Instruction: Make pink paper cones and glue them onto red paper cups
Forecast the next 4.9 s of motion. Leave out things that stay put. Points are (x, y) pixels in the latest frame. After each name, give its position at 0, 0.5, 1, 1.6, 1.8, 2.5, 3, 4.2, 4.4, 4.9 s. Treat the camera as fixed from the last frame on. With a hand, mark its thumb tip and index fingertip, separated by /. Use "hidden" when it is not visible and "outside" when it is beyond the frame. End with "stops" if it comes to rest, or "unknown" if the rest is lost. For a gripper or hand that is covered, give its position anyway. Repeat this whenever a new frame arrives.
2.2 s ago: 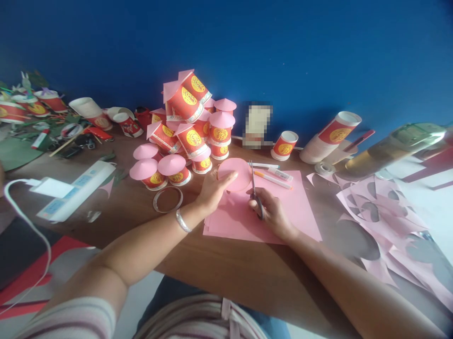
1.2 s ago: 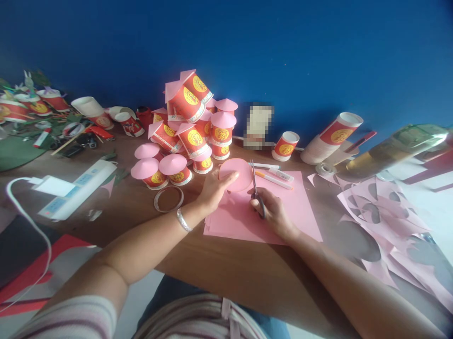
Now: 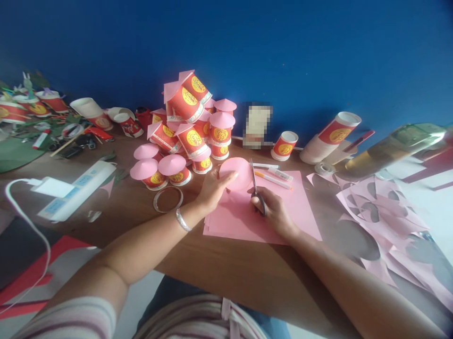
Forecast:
pink paper circle: (236, 174) (235, 173) (235, 173) (234, 173) (233, 173) (243, 184) (243, 189) (245, 181) (244, 186) (237, 177)
dark-handled scissors: (256, 188) (255, 189) (255, 188) (254, 189) (255, 189) (268, 185) (266, 183) (268, 185) (272, 182) (266, 183)
right hand: (251, 195)/(250, 195) (253, 197)/(250, 196) (252, 196)/(250, 196) (252, 196)/(249, 197) (252, 195)/(250, 195) (255, 191)/(261, 186) (253, 195)/(259, 187) (255, 193)/(261, 185) (258, 191)/(264, 182) (257, 189)/(257, 186)

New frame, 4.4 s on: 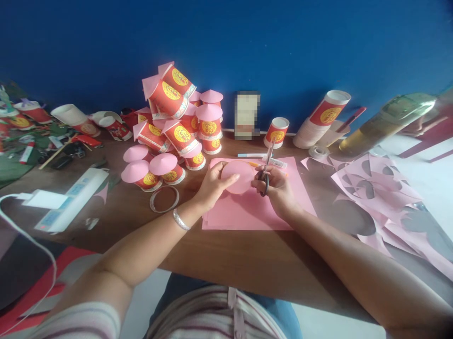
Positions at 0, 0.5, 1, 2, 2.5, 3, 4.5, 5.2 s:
pink paper circle: (238, 177) (229, 169) (224, 166) (224, 160) (224, 161) (237, 179) (227, 159) (226, 158)
dark-handled scissors: (265, 170) (259, 172) (250, 179) (247, 185) (245, 186) (263, 170) (253, 176) (249, 179)
left hand: (241, 174)/(238, 167) (233, 165)/(231, 163) (230, 161)/(225, 166) (226, 159)/(224, 168) (228, 160)/(225, 164) (233, 175)/(238, 180) (225, 160)/(224, 163) (225, 159)/(223, 165)
right hand: (252, 181)/(258, 171) (250, 179)/(251, 176) (244, 187)/(244, 185) (240, 192)/(241, 190) (240, 196)/(240, 192) (254, 178)/(252, 171) (252, 183)/(245, 177) (250, 186)/(242, 180)

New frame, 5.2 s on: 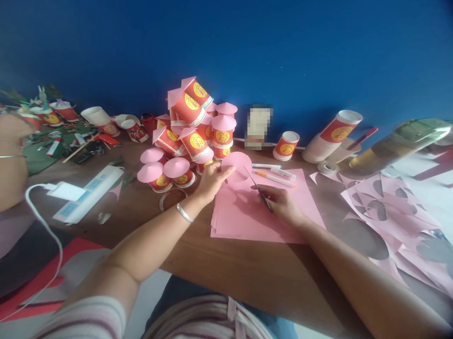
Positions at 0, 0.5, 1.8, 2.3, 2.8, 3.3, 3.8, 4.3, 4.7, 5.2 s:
pink paper circle: (237, 167) (237, 167) (236, 167) (228, 158) (235, 165) (251, 185) (251, 182) (256, 187) (253, 198) (252, 200)
dark-handled scissors: (258, 188) (255, 190) (253, 191) (253, 189) (255, 189) (293, 205) (307, 205) (308, 195) stops
white glue stick: (282, 173) (282, 173) (282, 173) (282, 173) (282, 173) (282, 173) (282, 173) (282, 173) (282, 173) (266, 177)
left hand: (236, 168)/(233, 173) (237, 168)/(234, 172) (236, 167)/(236, 169) (229, 162)/(228, 165) (234, 166)/(230, 175) (256, 191)/(247, 190) (255, 187)/(236, 187) (254, 185)/(241, 189) (251, 196)/(249, 186) (258, 190)/(257, 169)
right hand: (258, 196)/(250, 189) (258, 199)/(249, 191) (258, 199)/(249, 192) (258, 198)/(251, 191) (261, 194)/(259, 187) (298, 202)/(294, 194) (313, 206)/(309, 205) (293, 177)/(287, 168) (288, 175)/(284, 172) (276, 177)/(271, 179)

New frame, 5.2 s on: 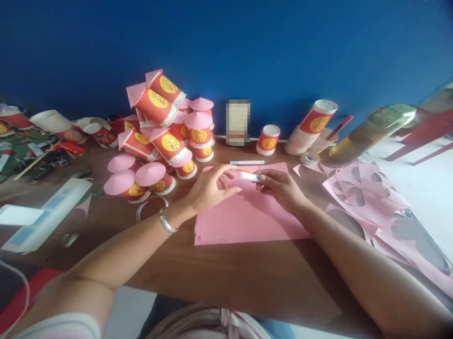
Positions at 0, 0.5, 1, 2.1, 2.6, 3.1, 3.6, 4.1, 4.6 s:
white glue stick: (248, 176) (245, 184) (246, 184) (244, 189) (244, 191) (247, 186) (267, 173) (263, 178) (250, 192)
clear glue stick cap: hidden (230, 183) (232, 182) (229, 190) (230, 191) (229, 189) (232, 173) (233, 182) (220, 187)
left hand: (240, 190)/(238, 169) (233, 188)/(233, 182) (235, 188)/(234, 183) (239, 194)/(236, 189) (240, 196)/(236, 191) (240, 194)/(235, 186) (232, 175)/(235, 174) (231, 180)/(237, 177) (227, 205)/(232, 205)
right hand: (258, 176)/(254, 177) (252, 183)/(248, 186) (250, 187)/(246, 185) (253, 183)/(252, 199) (252, 184)/(254, 203) (254, 181)/(253, 185) (269, 168)/(268, 171) (259, 175)/(260, 171) (243, 194)/(241, 187)

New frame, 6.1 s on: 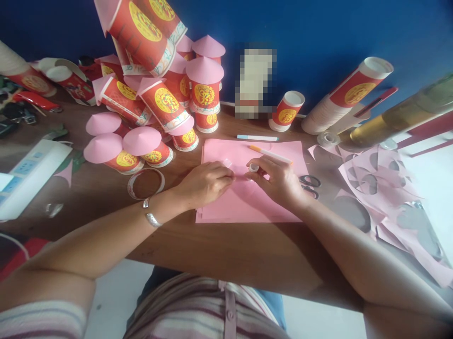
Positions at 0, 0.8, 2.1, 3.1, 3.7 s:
pink paper circle: (241, 179) (241, 179) (242, 180) (253, 183) (253, 183)
white glue stick: (253, 169) (254, 171) (283, 157) (262, 166) (258, 166)
clear glue stick cap: (228, 163) (228, 163) (228, 163) (254, 171) (246, 167)
left hand: (232, 182)/(234, 183) (233, 183)/(233, 184) (233, 182)/(234, 183) (259, 169)/(264, 163) (256, 171)/(249, 167)
right hand: (248, 172)/(250, 173) (246, 176)/(247, 173) (277, 154)/(275, 153) (277, 160)/(263, 160) (268, 175)/(263, 162)

